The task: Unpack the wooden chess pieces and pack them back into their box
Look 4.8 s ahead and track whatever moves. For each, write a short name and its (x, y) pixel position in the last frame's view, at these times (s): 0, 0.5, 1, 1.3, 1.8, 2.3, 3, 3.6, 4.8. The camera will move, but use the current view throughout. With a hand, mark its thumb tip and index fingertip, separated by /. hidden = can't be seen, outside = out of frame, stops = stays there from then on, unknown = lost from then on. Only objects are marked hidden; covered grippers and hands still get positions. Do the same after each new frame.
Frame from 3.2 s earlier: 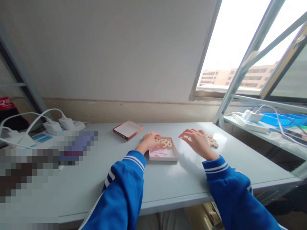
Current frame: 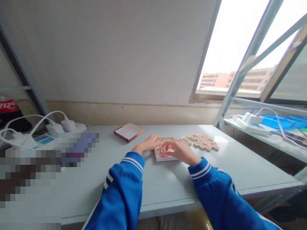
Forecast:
round wooden chess piece: hidden hidden hidden (189, 143) (175, 148) (169, 151) hidden hidden hidden
round wooden chess piece: hidden hidden hidden hidden hidden hidden (181, 143) (182, 147) (176, 151)
left hand: (162, 142)/(160, 136) (163, 145)/(159, 136) (165, 147)/(159, 135) (167, 150)/(160, 136) (167, 150)/(161, 136) (166, 150)/(161, 136) (168, 148)/(163, 137) stops
right hand: (166, 151)/(163, 148) (168, 151)/(166, 148) (171, 146)/(170, 146) (190, 143)/(189, 139) (174, 150)/(171, 147) (179, 142)/(177, 144) (184, 143)/(181, 140) (181, 146)/(181, 145) (198, 146)/(195, 143)

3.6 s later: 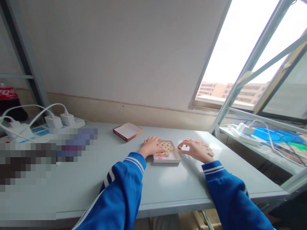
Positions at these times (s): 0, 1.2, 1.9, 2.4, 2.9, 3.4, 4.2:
round wooden chess piece: (179, 150) (173, 153) hidden hidden hidden hidden hidden
round wooden chess piece: hidden (193, 149) (161, 152) (158, 155) hidden hidden hidden
round wooden chess piece: hidden hidden hidden hidden (185, 144) (169, 150) hidden
right hand: (179, 149)/(178, 148) (195, 151)/(192, 147) (162, 157)/(160, 155) (158, 157)/(159, 157) (187, 144)/(184, 141) (171, 154)/(168, 149) (177, 145)/(176, 146)

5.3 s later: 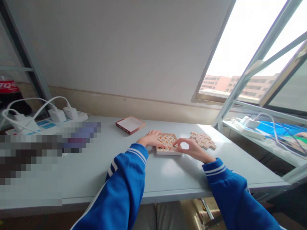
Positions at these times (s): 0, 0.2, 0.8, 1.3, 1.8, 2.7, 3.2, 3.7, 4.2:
round wooden chess piece: hidden hidden hidden (192, 138) (180, 146) (177, 150) (177, 150) hidden hidden
round wooden chess piece: hidden hidden hidden hidden hidden (198, 144) (191, 152) (158, 135) (159, 135)
left hand: (167, 148)/(161, 131) (167, 148)/(161, 132) (170, 143)/(156, 127) (174, 149)/(165, 130) (173, 148)/(166, 131) (155, 131)/(156, 133) (155, 131)/(156, 134) (158, 130)/(156, 131) (161, 135)/(161, 134)
right hand: (175, 149)/(174, 147) (178, 145)/(177, 147) (178, 147)/(179, 150) (192, 138)/(191, 136) (181, 150)/(180, 145) (203, 148)/(200, 145) (193, 152)/(192, 151) (170, 128)/(169, 123) (192, 133)/(189, 132)

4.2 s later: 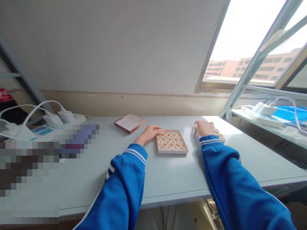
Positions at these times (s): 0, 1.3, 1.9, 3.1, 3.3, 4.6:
round wooden chess piece: (196, 127) (166, 132) hidden hidden hidden hidden
round wooden chess piece: hidden (203, 137) (172, 132) (171, 132) hidden hidden
round wooden chess piece: hidden hidden hidden (199, 129) (185, 124) (176, 132)
right hand: (197, 126)/(194, 125) (204, 141)/(202, 138) (171, 133)/(171, 130) (200, 128)/(200, 129) (186, 126)/(185, 124) (189, 126)/(187, 124)

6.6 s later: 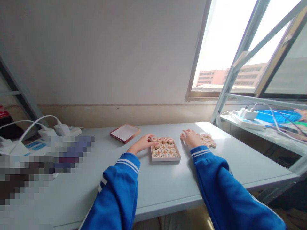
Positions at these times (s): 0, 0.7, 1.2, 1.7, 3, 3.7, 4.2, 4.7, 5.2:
round wooden chess piece: (183, 136) (160, 144) (160, 144) hidden hidden hidden hidden hidden hidden
round wooden chess piece: hidden (188, 141) (187, 141) (166, 144) hidden hidden hidden hidden hidden
round wooden chess piece: hidden hidden hidden hidden (180, 143) (172, 144) hidden hidden hidden
round wooden chess piece: hidden hidden hidden hidden hidden (196, 142) (188, 138) (157, 146) hidden
left hand: (158, 144)/(155, 136) (153, 138)/(155, 137) (150, 138)/(153, 135) (151, 139)/(153, 135) (152, 139)/(153, 139) (152, 141)/(149, 147) (150, 136)/(151, 143) (160, 141)/(152, 150) (160, 146)/(151, 151)
right hand: (182, 135)/(181, 133) (160, 146)/(159, 142) (186, 142)/(185, 140) (167, 147)/(165, 142) (180, 144)/(179, 140) (194, 140)/(196, 139) (186, 139)/(188, 137) (176, 136)/(176, 132) (195, 139)/(195, 139)

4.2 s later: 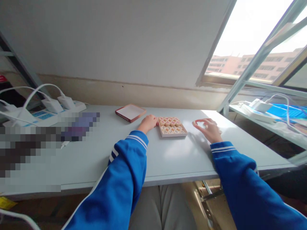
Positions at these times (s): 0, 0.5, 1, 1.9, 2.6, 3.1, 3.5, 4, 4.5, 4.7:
round wooden chess piece: (194, 123) (163, 127) hidden hidden hidden hidden hidden hidden hidden hidden
round wooden chess piece: hidden hidden (200, 125) (170, 126) hidden hidden hidden hidden hidden hidden
round wooden chess piece: hidden hidden hidden hidden (199, 123) (176, 127) (177, 126) hidden hidden hidden
round wooden chess piece: hidden hidden hidden hidden hidden hidden hidden (208, 127) (187, 127) (181, 127)
left hand: (156, 118)/(156, 125) (167, 123)/(157, 131) (166, 128)/(157, 131) (167, 128)/(158, 132) (166, 128)/(159, 131) (161, 128)/(158, 132) (163, 128)/(158, 132) (164, 128)/(158, 133) (164, 129)/(159, 135) (164, 130)/(160, 137)
right hand: (193, 124)/(194, 123) (183, 119)/(183, 116) (200, 125)/(200, 125) (171, 127)/(170, 123) (197, 123)/(197, 123) (175, 127)/(175, 123) (176, 127)/(177, 127) (206, 127)/(205, 124) (187, 127)/(187, 125) (180, 126)/(180, 124)

